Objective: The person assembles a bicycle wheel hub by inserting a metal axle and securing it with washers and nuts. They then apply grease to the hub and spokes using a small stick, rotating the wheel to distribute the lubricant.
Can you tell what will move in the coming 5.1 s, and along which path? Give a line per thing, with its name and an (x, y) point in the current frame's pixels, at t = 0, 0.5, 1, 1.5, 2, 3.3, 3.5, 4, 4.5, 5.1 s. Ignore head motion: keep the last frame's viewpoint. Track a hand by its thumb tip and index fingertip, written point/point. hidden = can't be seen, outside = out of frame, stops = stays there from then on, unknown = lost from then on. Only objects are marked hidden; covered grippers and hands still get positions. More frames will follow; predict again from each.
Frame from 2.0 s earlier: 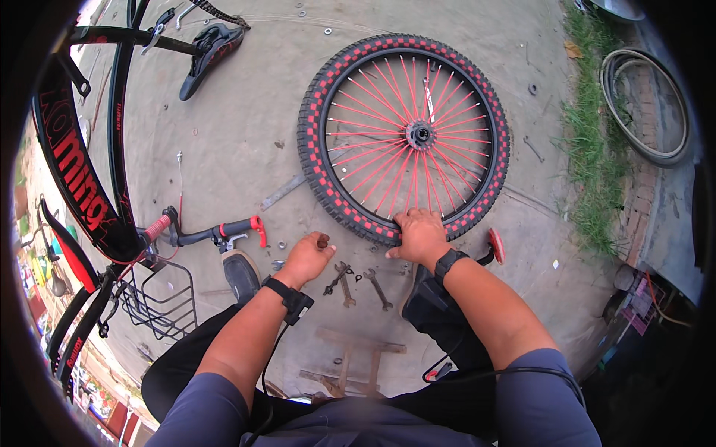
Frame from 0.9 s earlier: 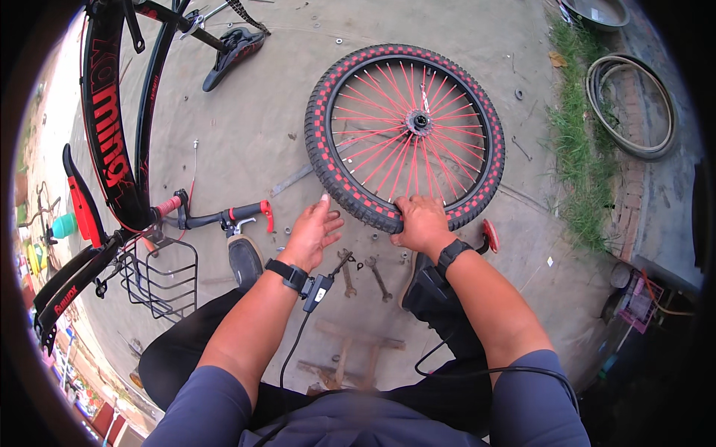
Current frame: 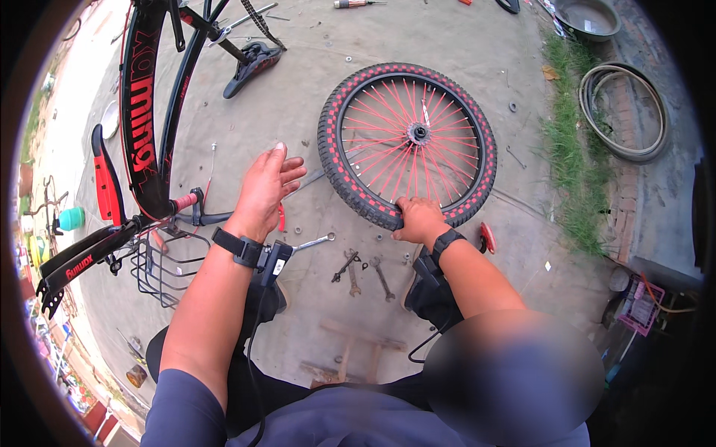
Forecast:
left hand: (281, 145)/(290, 152) (333, 188)/(334, 198) (285, 250)/(296, 257) (181, 439)/(203, 433) outside (138, 444)/(142, 439) (135, 437)/(139, 432) (118, 407)/(118, 399) (80, 344)/(79, 334) (72, 324)/(71, 312)
right hand: (396, 238)/(401, 209) (392, 242)/(398, 216) (440, 224)/(442, 183) (561, 270)/(518, 159) unknown

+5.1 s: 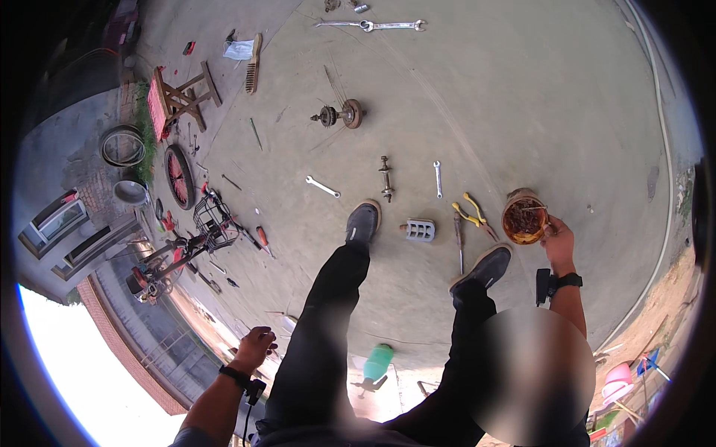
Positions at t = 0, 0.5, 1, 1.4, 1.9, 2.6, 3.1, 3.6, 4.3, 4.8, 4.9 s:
round can of grease: (525, 218) (523, 216) (418, 244) (125, 158) (96, 125) (91, 162) (108, 192) (149, 175) (191, 181) stops
small thin grease stick: (534, 208) (532, 201) (436, 199) (135, 122) (103, 111) (94, 158) (113, 189) (157, 173) (200, 181) stops
left hand: (271, 334)/(270, 331) (282, 340)/(283, 336) (254, 344)/(263, 340) (200, 312)/(212, 308) (154, 272)/(167, 270) (133, 233)/(143, 231) (138, 222)/(147, 220) (157, 195)/(166, 194) (188, 195)/(194, 198) (187, 187)/(190, 191) (187, 185)/(190, 188)
right hand: (545, 225)/(544, 217) (549, 223)/(550, 214) (488, 220)/(488, 203) (121, 109)/(136, 97) (96, 101)/(101, 95) (87, 150)/(90, 147) (108, 181)/(112, 181) (151, 165)/(155, 166) (194, 173)/(197, 174) (193, 164)/(197, 168) (190, 160)/(194, 163)

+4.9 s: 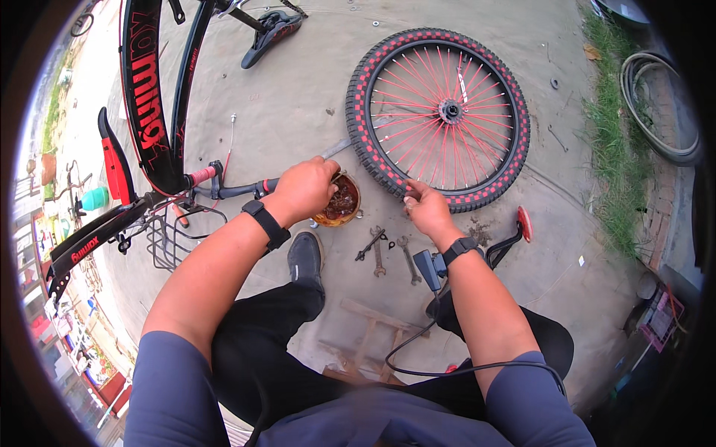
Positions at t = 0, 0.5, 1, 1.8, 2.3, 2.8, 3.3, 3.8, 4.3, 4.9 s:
bicycle wheel with red spokes and red-checkered tire: (439, 118) (439, 118) (439, 118) (451, 131) (519, 119) (609, 210) (613, 200) (567, 175) (532, 172) (521, 188)
small thin grease stick: (338, 177) hidden hidden (288, 196) (271, 80) (255, 135) (280, 124) (350, 150) (379, 170) (422, 148)
left hand: (332, 188)/(332, 174) (334, 191)/(340, 181) (306, 187)/(308, 182) (274, 193)/(267, 189) (253, 113)/(265, 122) (259, 175)/(290, 162) (281, 162)/(297, 153) (343, 192)/(353, 195) (368, 209)/(377, 221) (418, 199)/(430, 208)
right hand: (407, 198)/(407, 180) (447, 157)/(461, 142) (465, 144)/(480, 124) (470, 137)/(480, 140) (562, 132)/(565, 127) (597, 230)/(622, 220) (594, 214)/(617, 203) (545, 183)/(562, 174) (523, 173)/(530, 164) (510, 175)/(511, 168)

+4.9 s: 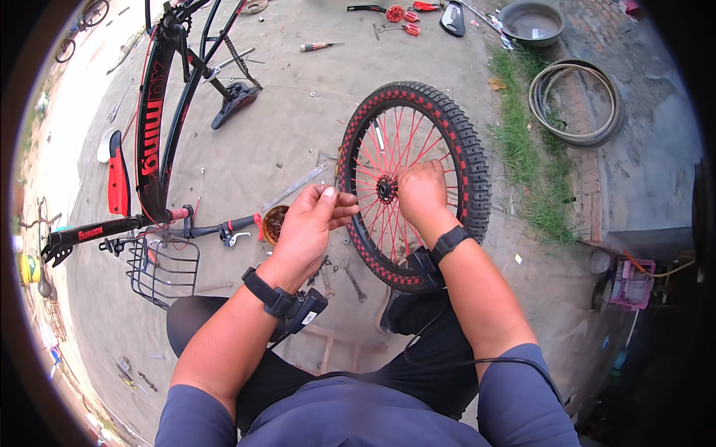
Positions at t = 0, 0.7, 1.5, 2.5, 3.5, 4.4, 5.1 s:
bicycle wheel with red spokes and red-checkered tire: (412, 186) (402, 184) (386, 193) (378, 174) (374, 168) (378, 170) (386, 174)
small thin grease stick: (338, 170) (480, 136) (288, 128) (281, 237) hidden (287, 233) (280, 229)
left hand: (332, 187)/(341, 195) (457, 141)/(450, 137) (282, 150)/(288, 154) (278, 242)/(274, 244) (281, 230)/(278, 228) (284, 232)/(283, 237) (274, 236)/(272, 239)
right hand: (408, 184)/(409, 179) (369, 215)/(368, 188) (424, 198)/(447, 180) (441, 181)/(457, 160) (442, 180)/(453, 164) (442, 176)/(455, 162) (446, 170)/(455, 162)

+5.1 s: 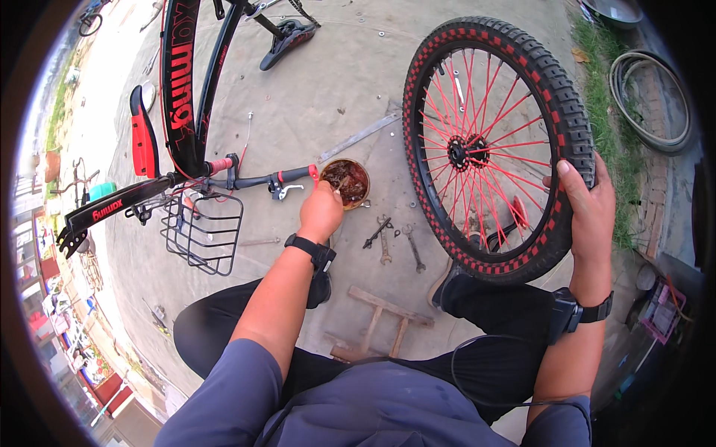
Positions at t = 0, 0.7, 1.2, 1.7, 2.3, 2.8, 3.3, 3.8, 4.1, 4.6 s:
small thin grease stick: (340, 184) (347, 190) (350, 195) (352, 200) (351, 187) (437, 169) (456, 163) stops
left hand: (333, 192)/(331, 195) (353, 205)/(347, 206) (347, 200)/(339, 200) (353, 201)/(351, 206) (346, 193)/(347, 198) (427, 183)/(430, 187) (452, 176)/(454, 178) (459, 185)/(451, 182) (452, 189)/(445, 186) (452, 183)/(445, 179)
right hand: (563, 161)/(568, 149) (565, 161)/(570, 150) (565, 162)/(570, 151) (566, 160)/(569, 151) (572, 159)/(572, 150) (580, 161)/(577, 159) stops

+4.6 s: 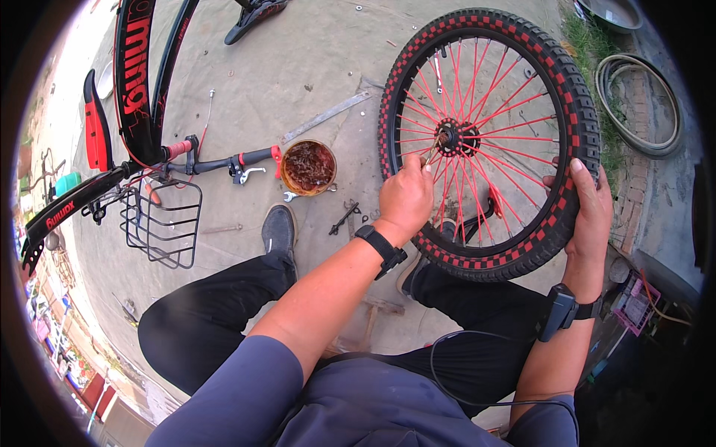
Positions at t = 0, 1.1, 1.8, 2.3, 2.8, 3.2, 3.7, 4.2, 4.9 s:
small thin grease stick: (432, 151) (431, 140) (429, 142) (355, 139) (293, 178) (303, 177) (421, 145) (428, 143) (435, 149)
left hand: (428, 169)/(420, 163) (420, 153)/(416, 147) (414, 151)/(410, 146) (345, 153)/(341, 152) (290, 191)/(284, 189) (298, 185)/(292, 185) (405, 158)/(404, 153) (413, 153)/(411, 146) (423, 160)/(427, 160)

